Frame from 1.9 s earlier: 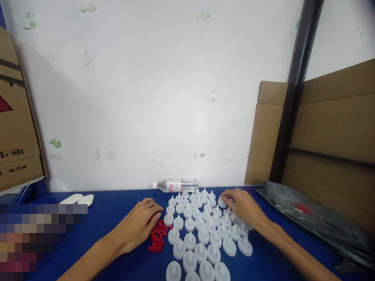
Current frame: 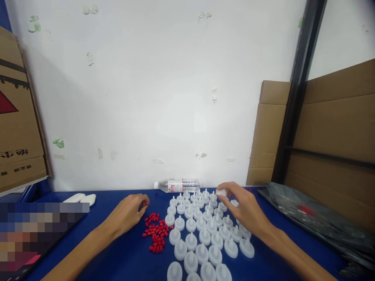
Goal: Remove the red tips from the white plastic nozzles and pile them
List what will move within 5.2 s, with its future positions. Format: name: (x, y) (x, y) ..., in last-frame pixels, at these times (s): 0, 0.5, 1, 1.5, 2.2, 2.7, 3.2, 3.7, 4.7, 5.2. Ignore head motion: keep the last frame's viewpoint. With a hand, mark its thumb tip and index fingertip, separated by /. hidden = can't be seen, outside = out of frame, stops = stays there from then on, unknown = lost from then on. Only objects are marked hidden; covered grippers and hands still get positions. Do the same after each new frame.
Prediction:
white plastic nozzle: (221, 193) (199, 239) (199, 240) (199, 240) (197, 248) (214, 216) (231, 196) (229, 211) stops
white plastic nozzle: (240, 214) (240, 214) (240, 214) (240, 214) (240, 214) hidden hidden hidden (237, 218) (235, 200)
small red tip: hidden (188, 233) (188, 237) (188, 240) (199, 223) (205, 213) (225, 192) (228, 205) stops
left hand: (146, 205)/(149, 207) (188, 233)/(192, 234) (191, 239)/(191, 240) (188, 240)/(190, 251) (190, 248)/(185, 265) (168, 214)/(168, 223) (165, 216)/(166, 221) (165, 218)/(166, 224) (163, 213)/(166, 216) (168, 212)/(173, 213)
right hand: (221, 196)/(218, 192) (196, 254)/(193, 234) (196, 253)/(194, 233) (198, 256)/(196, 249) (199, 265)/(196, 259) (211, 215)/(205, 211) (226, 194)/(227, 196) (228, 206)/(229, 210) (245, 214)/(238, 212) (237, 202)/(233, 197)

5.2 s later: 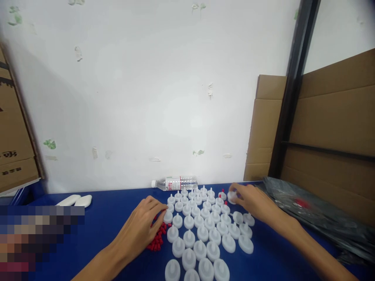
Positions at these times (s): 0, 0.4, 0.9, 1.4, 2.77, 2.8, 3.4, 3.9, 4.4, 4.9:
white plastic nozzle: (233, 196) (206, 208) (200, 228) (200, 232) (219, 196) (222, 193) (232, 206) stops
white plastic nozzle: (237, 218) (237, 218) (237, 218) (237, 218) (237, 218) (237, 218) (237, 218) (235, 215) (230, 194) (221, 196)
small red tip: hidden (179, 219) hidden hidden (213, 195) (215, 191) (233, 201) stops
left hand: (165, 211)/(170, 212) (176, 222)/(181, 222) (182, 238)/(192, 232) (184, 238)/(192, 233) (165, 212)/(173, 209) (164, 211)/(172, 208) (158, 210)/(164, 218) (153, 207)/(162, 210) (155, 207)/(156, 214) (156, 210)/(156, 218)
right hand: (234, 198)/(231, 193) (206, 216)/(201, 202) (197, 240)/(192, 219) (198, 243)/(191, 224) (219, 196)/(215, 194) (220, 193)/(217, 191) (234, 203)/(234, 204) (238, 218)/(241, 217) (228, 194)/(231, 195) (220, 197)/(221, 194)

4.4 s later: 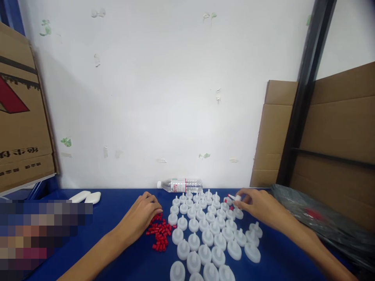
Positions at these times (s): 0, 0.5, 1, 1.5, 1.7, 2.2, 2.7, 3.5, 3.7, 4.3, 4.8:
white plastic nozzle: (237, 199) (228, 201) (212, 206) (203, 228) (203, 227) (201, 238) (204, 229) (242, 213) (244, 221) (242, 223) (242, 223)
small red tip: hidden hidden hidden (189, 227) (190, 228) (188, 234) (193, 226) (240, 205) (242, 211) (243, 217) (243, 217)
left hand: (161, 207)/(162, 215) (162, 210)/(162, 218) (167, 208)/(168, 211) (187, 229)/(193, 228) (188, 229)/(195, 229) (182, 232)/(194, 239) (179, 223)/(187, 225) (171, 222)/(171, 227) (171, 223)/(172, 229) (168, 222)/(170, 231) (167, 224)/(170, 230)
right hand: (235, 200)/(237, 200) (226, 201)/(227, 199) (214, 213)/(210, 201) (204, 237)/(195, 219) (205, 237)/(196, 219) (202, 247)/(195, 226) (208, 229)/(198, 220) (240, 206)/(245, 209) (243, 215)/(244, 216) (261, 222)/(250, 219) (262, 231)/(248, 221)

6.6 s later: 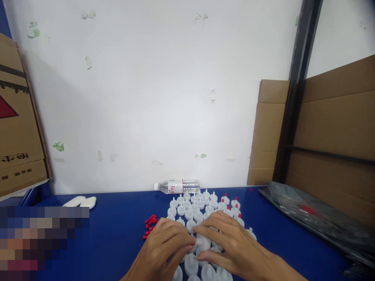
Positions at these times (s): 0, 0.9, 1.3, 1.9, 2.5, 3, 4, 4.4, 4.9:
white plastic nozzle: (203, 244) (201, 252) (202, 245) (218, 216) (217, 218) (216, 220) (214, 224) (214, 226) (212, 228)
small red tip: hidden (191, 247) (193, 244) (212, 215) (211, 217) (210, 219) (208, 222) (207, 224) (205, 226)
left hand: (189, 243)/(196, 244) (188, 244)/(187, 262) (185, 243)/(190, 245) (169, 225)/(171, 231) (173, 231)/(174, 240) (174, 238)/(176, 240) stops
right hand: (199, 262)/(193, 235) (193, 269)/(196, 256) (202, 246)/(195, 239) (217, 215)/(209, 211) (216, 217)/(208, 213) (214, 219)/(207, 216) (212, 224)/(206, 221) (212, 225)/(205, 223) (210, 228)/(204, 226)

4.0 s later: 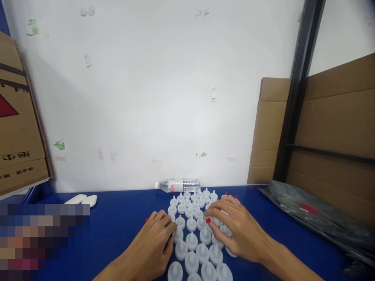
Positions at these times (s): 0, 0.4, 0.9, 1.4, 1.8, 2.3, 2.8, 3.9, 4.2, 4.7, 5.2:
white plastic nozzle: (214, 222) (214, 223) (213, 225) (212, 227) (212, 228) (212, 228) (212, 227) (246, 199) (249, 213) stops
white plastic nozzle: (250, 234) (250, 234) (250, 234) (250, 234) (250, 234) (250, 234) (250, 234) (250, 234) (250, 234) (250, 234) (241, 214)
small red tip: (208, 220) (207, 222) (206, 223) (205, 226) (204, 227) (204, 228) (204, 226) (241, 194) hidden hidden hidden
left hand: (171, 234)/(176, 240) (171, 235)/(176, 240) (173, 236)/(177, 238) (173, 235)/(178, 236) (173, 235)/(177, 239) (174, 233)/(176, 240) (174, 235)/(176, 241) (171, 227)/(175, 233) (172, 224)/(175, 230) (174, 222)/(177, 227) (174, 221)/(183, 221)
right hand: (212, 221)/(206, 219) (212, 223)/(205, 221) (210, 226)/(204, 224) (209, 228)/(203, 228) (208, 230)/(202, 229) (208, 231)/(202, 229) (208, 229)/(202, 229) (243, 195)/(246, 198) (251, 206)/(251, 208) (260, 238)/(250, 231) (244, 211)/(243, 213)

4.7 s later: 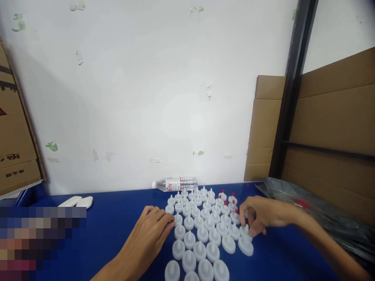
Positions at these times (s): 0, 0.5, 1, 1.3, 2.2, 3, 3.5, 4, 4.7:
white plastic nozzle: (246, 231) (237, 211) (208, 220) (202, 230) (200, 236) (194, 236) (195, 242) (194, 240) (238, 212)
small red tip: hidden hidden hidden (190, 234) hidden (184, 233) hidden hidden (234, 203)
left hand: (171, 221)/(174, 226) (171, 221)/(180, 220) (174, 230)/(188, 226) (182, 246)/(195, 239) (179, 241)/(193, 237) (178, 233)/(188, 229) (176, 240)/(183, 253) (180, 239)/(185, 248) (163, 212)/(164, 218)
right hand: (255, 234)/(246, 228) (240, 208)/(240, 210) (206, 218)/(200, 215) (201, 230)/(194, 228) (195, 243)/(194, 233) (195, 249)/(188, 230) (196, 254)/(188, 237) (197, 248)/(188, 235) (232, 207)/(239, 209)

